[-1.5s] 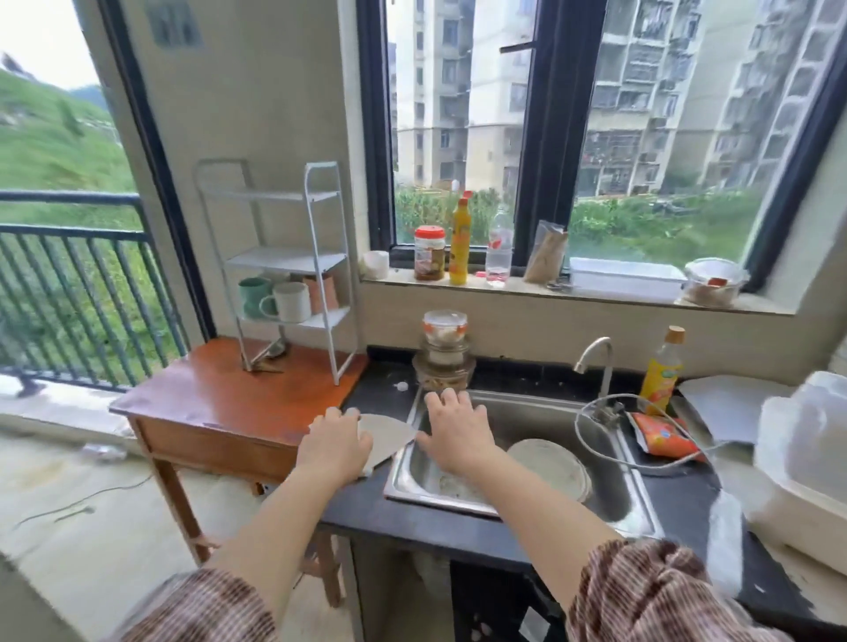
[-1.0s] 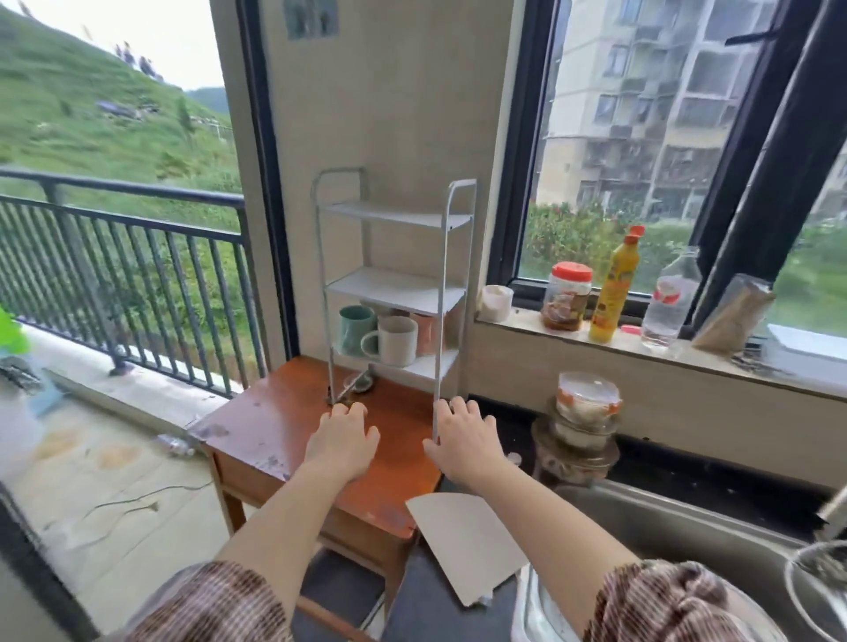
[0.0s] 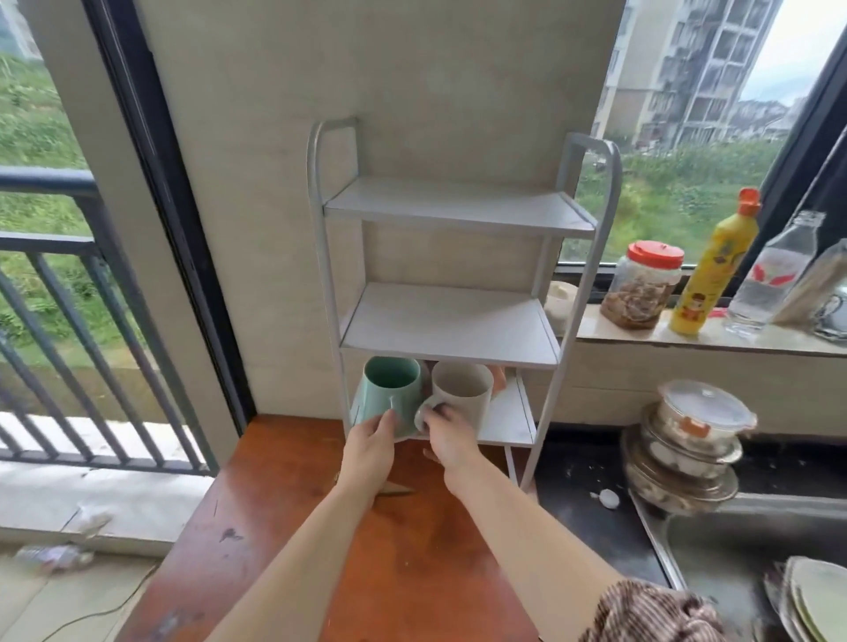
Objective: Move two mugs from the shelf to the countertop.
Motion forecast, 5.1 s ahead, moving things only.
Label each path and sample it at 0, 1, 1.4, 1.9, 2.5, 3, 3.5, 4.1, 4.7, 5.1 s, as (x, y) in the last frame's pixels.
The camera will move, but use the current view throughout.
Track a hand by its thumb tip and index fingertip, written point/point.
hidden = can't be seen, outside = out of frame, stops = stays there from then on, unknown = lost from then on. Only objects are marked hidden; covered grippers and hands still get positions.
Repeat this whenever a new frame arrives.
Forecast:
mint green mug: (392, 392) (431, 445) (697, 620) outside hidden hidden hidden hidden hidden hidden
white mug: (461, 394) (526, 457) outside hidden hidden hidden hidden hidden hidden hidden
left hand: (388, 408)/(400, 418) (426, 450)/(436, 473) (701, 641)/outside outside unknown
right hand: (425, 410)/(416, 411) (542, 471)/(536, 492) outside unknown

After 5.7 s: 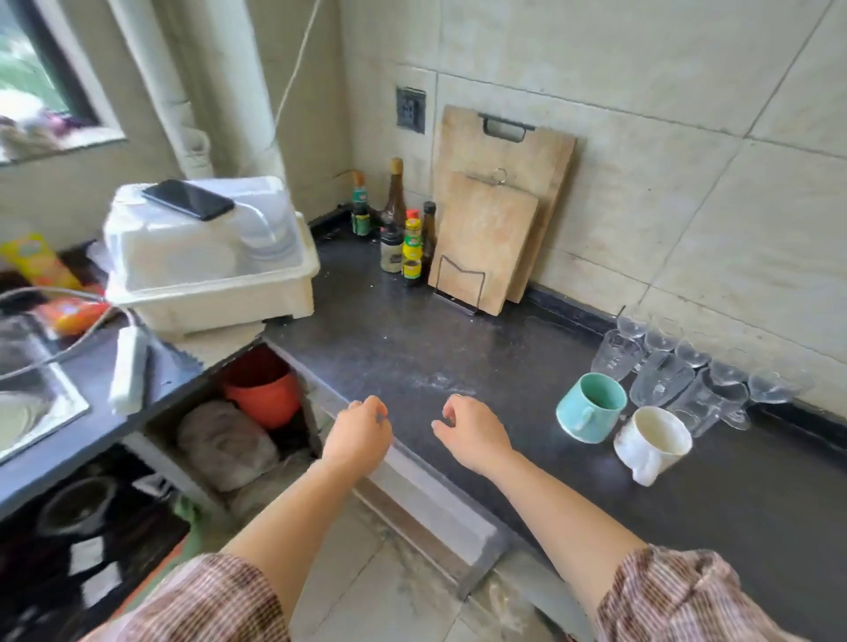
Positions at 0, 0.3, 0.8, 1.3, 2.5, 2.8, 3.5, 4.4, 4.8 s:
white mug: hidden hidden hidden hidden hidden hidden hidden outside (15, 508)
pink mug: hidden hidden outside outside hidden outside hidden outside (85, 561)
left hand: (379, 418)/(382, 411) (72, 517)/(75, 501) outside unknown
right hand: (436, 418)/(445, 417) (182, 493)/(206, 461) outside outside unknown

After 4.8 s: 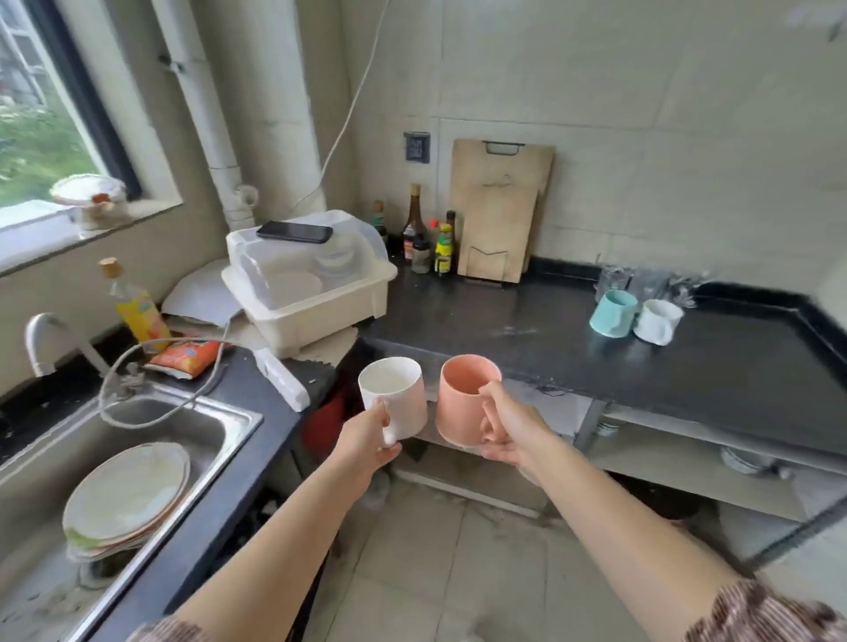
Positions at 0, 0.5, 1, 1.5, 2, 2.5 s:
white mug: (394, 396) (566, 334) (702, 316) (729, 310) (719, 313) (718, 314)
pink mug: (468, 398) (625, 354) (748, 342) (772, 336) (754, 328) (757, 329)
left hand: (381, 403)/(390, 419) (555, 335)/(562, 353) (696, 316)/(688, 326) (718, 322)/(724, 328) (711, 332)/(721, 341) (709, 334)/(720, 341)
right hand: (480, 391)/(476, 420) (633, 347)/(622, 366) (760, 330)/(753, 351) (785, 327)/(778, 348) (765, 324)/(759, 344) (766, 330)/(758, 351)

